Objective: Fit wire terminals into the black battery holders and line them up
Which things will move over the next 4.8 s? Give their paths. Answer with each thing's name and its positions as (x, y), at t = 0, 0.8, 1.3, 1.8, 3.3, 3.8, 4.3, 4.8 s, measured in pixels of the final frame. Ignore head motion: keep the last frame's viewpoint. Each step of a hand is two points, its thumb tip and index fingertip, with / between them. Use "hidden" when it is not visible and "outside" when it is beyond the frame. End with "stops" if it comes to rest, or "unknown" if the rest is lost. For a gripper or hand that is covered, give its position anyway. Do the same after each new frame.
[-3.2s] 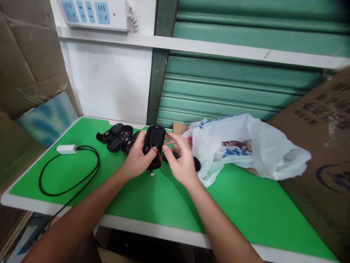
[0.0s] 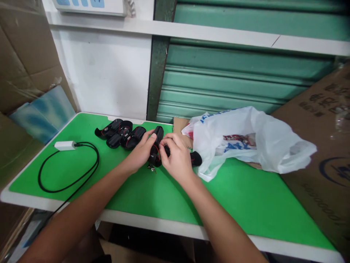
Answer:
right hand: (162, 145)/(158, 147) (161, 146)/(158, 148) (162, 144)/(157, 146) (166, 140)/(166, 128) (162, 142)/(162, 131) stops

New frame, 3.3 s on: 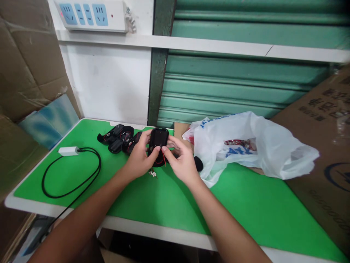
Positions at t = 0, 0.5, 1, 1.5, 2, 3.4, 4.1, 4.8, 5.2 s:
black battery holder with red wire: (159, 145) (158, 144) (159, 146) (158, 145) (158, 145) (164, 141) (163, 140) (163, 141) (165, 142)
left hand: (161, 146)/(158, 132) (162, 147)/(158, 133) (163, 149)/(160, 134) (161, 147)/(155, 125) (161, 147)/(155, 126) (158, 147)/(158, 132) (159, 144)/(159, 144) (157, 146)/(157, 149) (156, 145)/(156, 142)
right hand: (162, 147)/(163, 136) (161, 147)/(162, 137) (164, 146)/(161, 136) (163, 146)/(162, 135) (162, 146)/(162, 136) (168, 142)/(171, 136) (166, 144)/(170, 138) (168, 144)/(170, 138) (170, 147)/(171, 139)

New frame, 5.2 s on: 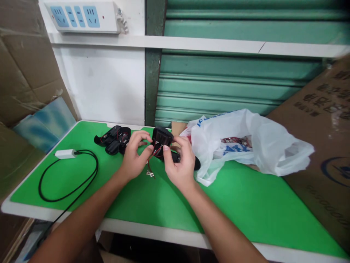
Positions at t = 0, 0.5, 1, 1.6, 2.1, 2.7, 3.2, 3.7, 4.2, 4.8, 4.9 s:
black battery holder with red wire: (161, 142) (158, 144) (158, 143) (158, 144) (160, 142) (124, 143) (83, 137) (86, 139) stops
black battery holder with red wire: (178, 157) (178, 157) (178, 157) (178, 157) (178, 157) (178, 157) (178, 157) (178, 157) (183, 169) (172, 155) (170, 151)
left hand: (152, 145)/(153, 143) (157, 144)/(161, 136) (158, 144)/(163, 133) (156, 140)/(162, 136) (156, 141)/(160, 141) (120, 144)/(122, 147) (90, 128)/(87, 125) (80, 123)/(84, 119) (175, 161)/(170, 159) (172, 159)/(167, 165) (170, 154)/(163, 161)
right hand: (166, 147)/(167, 139) (165, 147)/(166, 139) (164, 144)/(166, 137) (162, 143)/(165, 137) (165, 141)/(167, 136) (153, 151)/(153, 146) (159, 149)/(158, 143) (175, 140)/(171, 133) (184, 141)/(184, 148) (184, 134)/(183, 128) (183, 132)/(183, 127)

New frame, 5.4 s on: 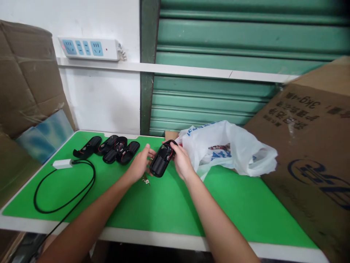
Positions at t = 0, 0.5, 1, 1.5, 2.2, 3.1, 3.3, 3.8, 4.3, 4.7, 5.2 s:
black battery holder with red wire: (162, 159) (152, 155) (132, 142) (139, 145) (142, 147) (150, 147) (151, 151) (149, 161) (146, 156) stops
left hand: (151, 144)/(157, 157) (145, 142)/(158, 149) (123, 136)/(137, 135) (131, 136)/(146, 136) (135, 138)/(150, 139) (140, 141)/(151, 138) (142, 139)/(155, 145) (153, 148)/(159, 155) (147, 145)/(149, 133) stops
right hand: (169, 142)/(162, 145) (168, 142)/(162, 138) (150, 162)/(149, 162) (153, 163)/(152, 163) (155, 161)/(154, 161) (148, 164)/(152, 146) (153, 165)/(152, 145) (161, 161)/(152, 145) (153, 163)/(153, 164) (156, 156)/(157, 151) (157, 152)/(157, 148)

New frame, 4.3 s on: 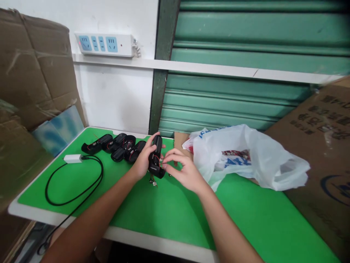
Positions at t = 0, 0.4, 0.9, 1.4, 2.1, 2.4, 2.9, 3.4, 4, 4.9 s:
left hand: (157, 145)/(159, 133) (155, 146)/(155, 131) (157, 146)/(157, 133) (158, 148)/(160, 135) (157, 147)/(158, 134) (158, 148)/(160, 135) (159, 150)/(163, 138) (159, 151)/(164, 139) (160, 152)/(164, 141) (160, 153)/(165, 143)
right hand: (163, 164)/(162, 165) (167, 158)/(168, 153) (167, 153)/(167, 150) (165, 156)/(166, 152) (163, 156)/(167, 151) (164, 158)/(160, 157) (166, 159)/(160, 160) stops

